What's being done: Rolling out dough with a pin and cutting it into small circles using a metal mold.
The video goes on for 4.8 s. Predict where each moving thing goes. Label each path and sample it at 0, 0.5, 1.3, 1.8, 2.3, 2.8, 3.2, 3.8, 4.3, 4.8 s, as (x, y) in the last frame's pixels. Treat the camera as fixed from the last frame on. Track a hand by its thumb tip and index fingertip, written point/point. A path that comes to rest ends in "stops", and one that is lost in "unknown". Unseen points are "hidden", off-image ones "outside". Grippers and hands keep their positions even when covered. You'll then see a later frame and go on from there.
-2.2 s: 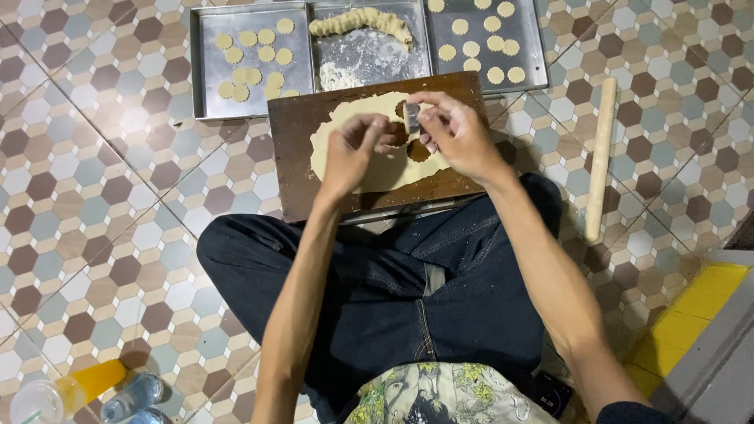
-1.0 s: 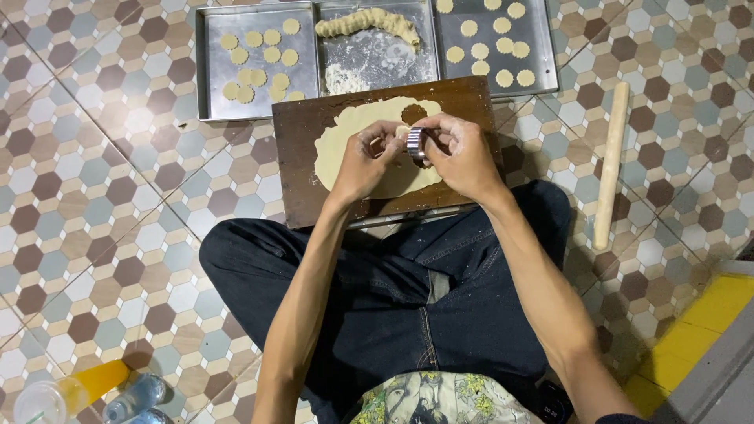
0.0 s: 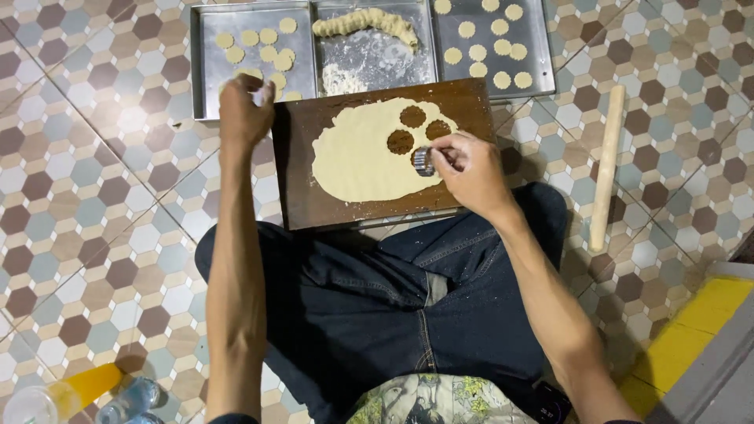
round fluted metal cutter: (423, 160) (378, 112) hidden hidden hidden (380, 118) (383, 112) (386, 107) (413, 104) (423, 108)
small scalloped dough circle: hidden hidden hidden hidden hidden hidden (384, 112) (381, 110) (347, 104) (300, 72)
left hand: (270, 84)/(260, 87) (339, 84)/(328, 90) (283, 74)/(293, 95) (282, 74)/(293, 99) (284, 74)/(293, 96) (289, 76)/(293, 92) (292, 76)/(294, 93) (370, 115)/(384, 113) (352, 98)/(353, 98) (272, 70)/(253, 69)
right hand: (436, 157)/(429, 146) (393, 103)/(388, 105) (315, 85)/(331, 51) (311, 105)/(313, 54) (326, 70)/(347, 31) (372, 67)/(371, 62) (378, 117)/(379, 96) (396, 110)/(390, 111) (419, 110)/(414, 114) (429, 118)/(427, 112)

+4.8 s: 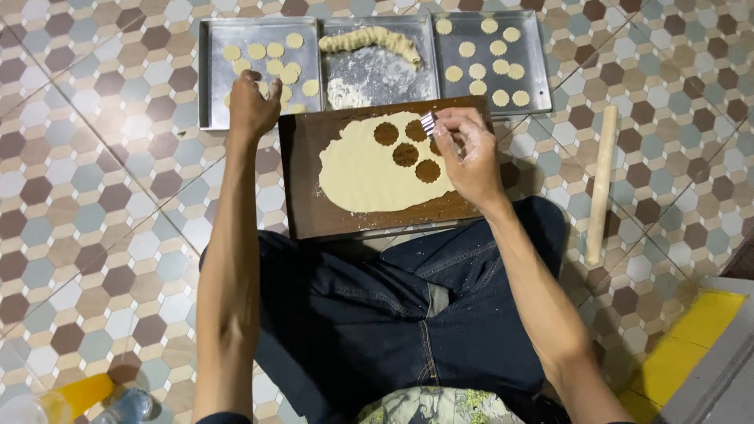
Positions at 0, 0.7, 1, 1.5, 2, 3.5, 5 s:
round fluted metal cutter: (429, 122) (392, 168) (404, 183) (407, 184) (407, 184) hidden (432, 175)
left hand: (277, 82)/(258, 80) (329, 104)/(320, 104) (328, 100)/(322, 107) (329, 102)/(324, 109) (329, 103)/(323, 110) (307, 96)/(307, 113) (355, 142)/(355, 144)
right hand: (435, 132)/(433, 127) (389, 173)/(387, 157) (399, 193)/(403, 166) (401, 196)/(406, 167) (412, 152)/(414, 138) (353, 144)/(366, 99) (437, 187)/(437, 182)

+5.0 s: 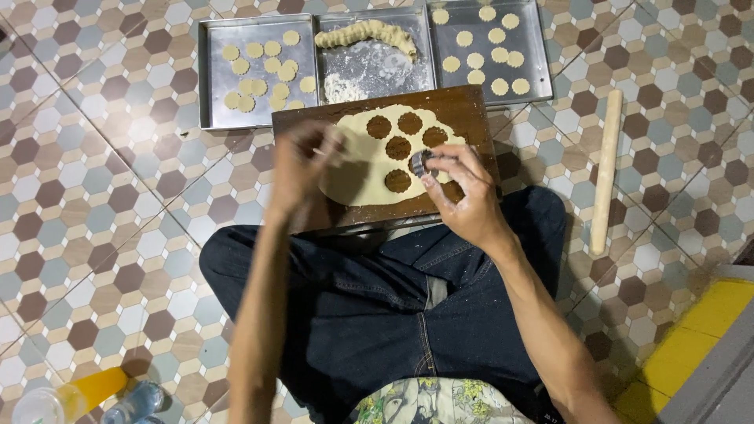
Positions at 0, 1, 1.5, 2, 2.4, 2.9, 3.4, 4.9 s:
round fluted metal cutter: (421, 163) (414, 179) (369, 187) (369, 185) (369, 185) hidden hidden (381, 181)
small scalloped dough circle: (333, 144) (204, 92) stops
left hand: (342, 132)/(343, 135) (226, 134)/(214, 138) (313, 88)/(308, 101) (313, 92)/(306, 106) (312, 94)/(303, 106) (296, 86)/(293, 121) (298, 89)/(293, 128) (350, 182)/(364, 177)
right hand: (424, 173)/(425, 168) (416, 190)/(416, 171) (369, 199)/(370, 164) (371, 197)/(369, 166) (367, 199)/(370, 159) (300, 167)/(311, 124) (302, 203)/(295, 140) (376, 198)/(379, 185)

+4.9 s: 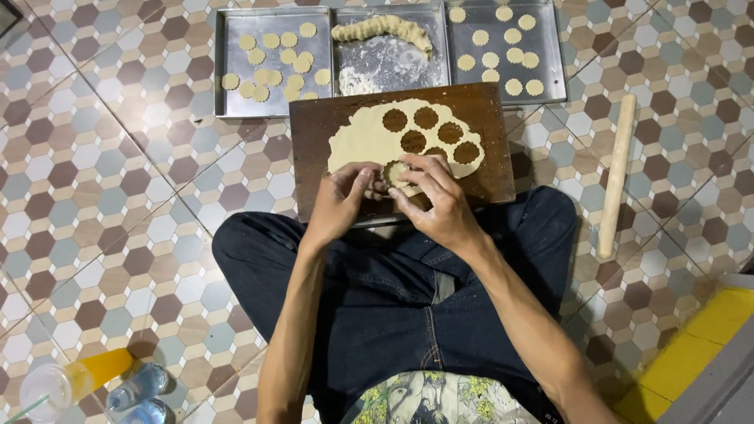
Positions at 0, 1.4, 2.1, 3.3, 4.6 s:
round fluted metal cutter: (397, 174) (405, 176) (358, 176) hidden (357, 180)
small scalloped dough circle: (397, 174) (267, 108) stops
left hand: (368, 173)/(381, 169) (261, 92)/(255, 97) (319, 80)/(314, 89) (285, 79)/(305, 103) (323, 163)/(321, 161)
right hand: (392, 190)/(397, 177) (401, 188)/(408, 157) (360, 192)/(358, 159) (298, 153)/(325, 103) (355, 192)/(351, 168)

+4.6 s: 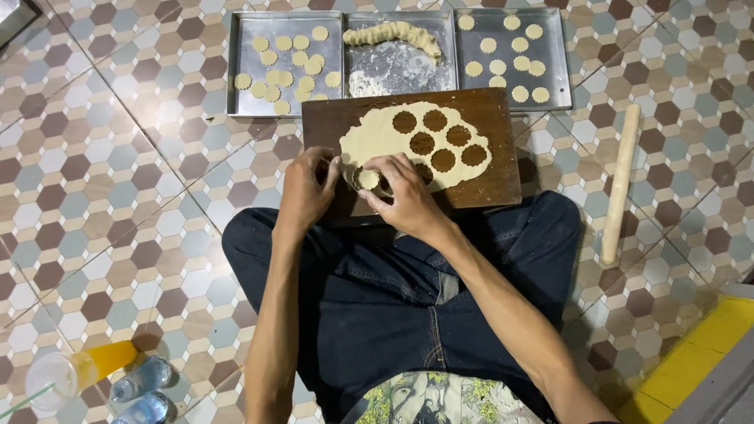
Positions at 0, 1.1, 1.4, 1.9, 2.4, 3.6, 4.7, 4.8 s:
round fluted metal cutter: (368, 179) (405, 174) (400, 180) (366, 162) (357, 151) hidden (362, 146) (367, 144)
small scalloped dough circle: (368, 179) (249, 54) (254, 72) stops
left hand: (336, 161)/(334, 159) (233, 43)/(230, 68) (229, 99)/(213, 100) (306, 83)/(307, 88) (318, 84)/(309, 86) (303, 90)/(311, 116) (334, 144)/(340, 142) (337, 142)/(353, 139)
right hand: (364, 192)/(362, 167) (404, 190)/(407, 174) (400, 193)/(401, 179) (361, 175)/(369, 142) (351, 166)/(357, 134) (301, 141)/(320, 82) (362, 161)/(363, 148) (364, 160)/(366, 149)

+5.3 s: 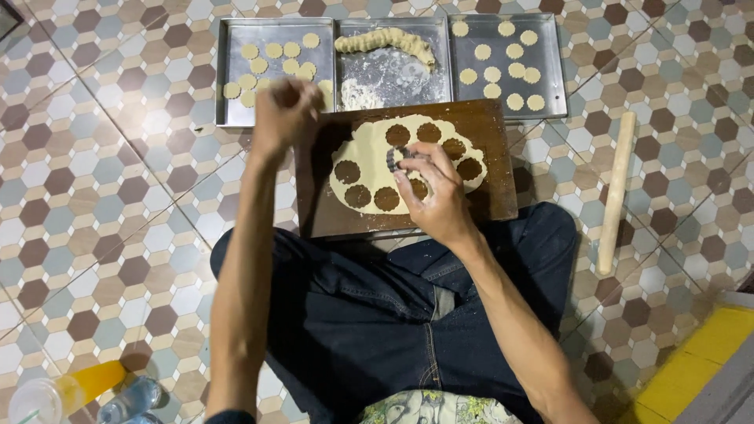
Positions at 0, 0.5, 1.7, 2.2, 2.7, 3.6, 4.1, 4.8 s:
round fluted metal cutter: (398, 159) (410, 169) (371, 136) (367, 140) (367, 140) (367, 140) (365, 137) (389, 122)
small scalloped dough circle: (309, 94) (314, 57) stops
small scalloped dough circle: hidden hidden hidden hidden hidden hidden (366, 135) (347, 137)
left hand: (317, 89)/(320, 92) (291, 83)/(270, 80) (307, 102)/(311, 120) (304, 104)/(309, 114) (295, 106)/(304, 126) (290, 111)/(291, 111) (312, 116)/(320, 118) (348, 129)/(352, 122)
right hand: (397, 175)/(399, 169) (409, 186)/(414, 173) (374, 151)/(372, 115) (368, 91)/(369, 88) (322, 97)/(349, 58) (350, 72)/(353, 45) (367, 146)/(367, 139) (391, 134)/(391, 134)

